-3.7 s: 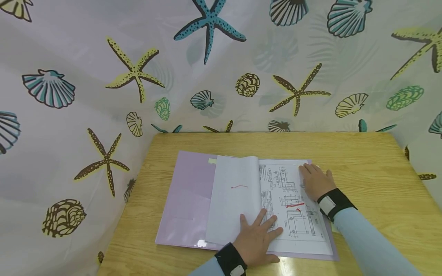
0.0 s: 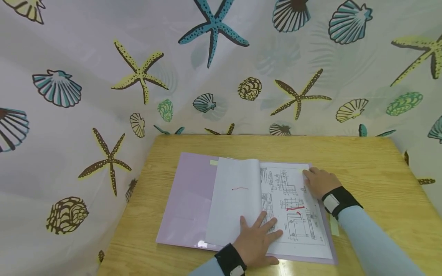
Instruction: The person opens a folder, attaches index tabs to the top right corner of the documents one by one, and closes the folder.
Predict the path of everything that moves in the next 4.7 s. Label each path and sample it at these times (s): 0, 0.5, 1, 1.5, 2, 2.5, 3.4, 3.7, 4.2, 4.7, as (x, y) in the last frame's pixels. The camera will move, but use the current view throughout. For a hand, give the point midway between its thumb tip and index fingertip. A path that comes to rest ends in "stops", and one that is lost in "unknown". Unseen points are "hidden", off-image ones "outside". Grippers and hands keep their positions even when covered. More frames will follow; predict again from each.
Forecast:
right hand: (301, 174) (297, 174) (302, 179) (302, 207) (304, 222) (304, 223) (302, 223) (300, 224) (300, 222) (318, 208)

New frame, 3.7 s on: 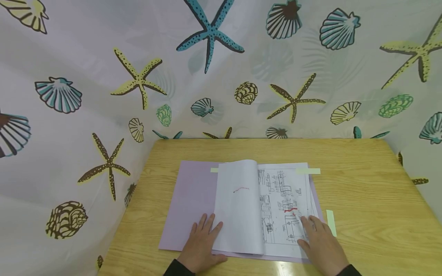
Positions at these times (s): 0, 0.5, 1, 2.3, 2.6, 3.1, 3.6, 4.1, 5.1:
technical drawing page with red marks: (288, 209) (289, 208) (291, 207) (240, 200) (234, 206) stops
right hand: (297, 225) (298, 223) (315, 208) (258, 204) (253, 209) (248, 211) stops

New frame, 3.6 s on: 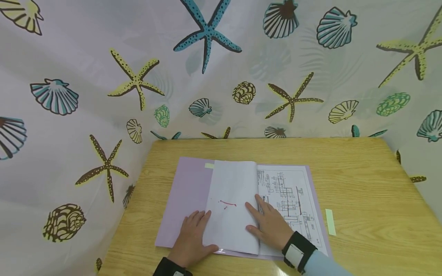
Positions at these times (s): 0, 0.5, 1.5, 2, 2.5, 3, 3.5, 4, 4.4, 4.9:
pad of pale green index tabs: (330, 222) (330, 222) (330, 222) (330, 222) (330, 222) (330, 222) (331, 222) (332, 221) (332, 222) (328, 211)
right hand: (246, 211) (245, 211) (246, 209) (249, 207) (280, 200) (329, 204) (326, 211) (325, 212) (325, 215) (320, 203)

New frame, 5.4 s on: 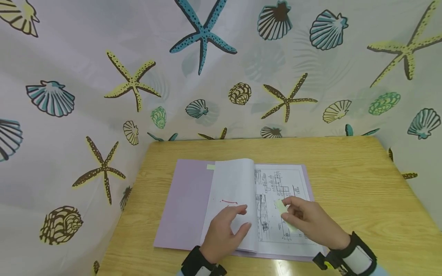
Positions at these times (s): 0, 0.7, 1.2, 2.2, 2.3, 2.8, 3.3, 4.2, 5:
pad of pale green index tabs: (285, 212) (262, 213) (260, 214) (263, 216) (264, 215) (266, 213) (266, 213) hidden (333, 210)
pale green index tab: hidden hidden hidden hidden hidden (257, 216) (251, 217) (235, 210) (227, 213)
left hand: (249, 211) (255, 206) (252, 209) (261, 213) (259, 211) (255, 212) (255, 214) (233, 206) (228, 208)
right hand: (279, 209) (266, 213) (265, 210) (265, 214) (266, 213) (267, 210) (267, 209) unknown

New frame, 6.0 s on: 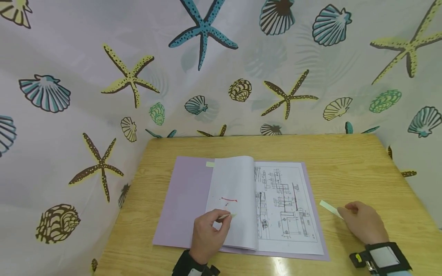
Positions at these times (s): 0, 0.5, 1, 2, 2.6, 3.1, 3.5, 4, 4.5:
pale green index tab: (235, 220) (243, 224) (250, 228) (256, 227) (265, 223) (301, 182) (307, 170) (301, 167) (299, 167)
right hand: (335, 203) (270, 221) (252, 225) (263, 227) (261, 215) (291, 177) (298, 167) (295, 166) (293, 166)

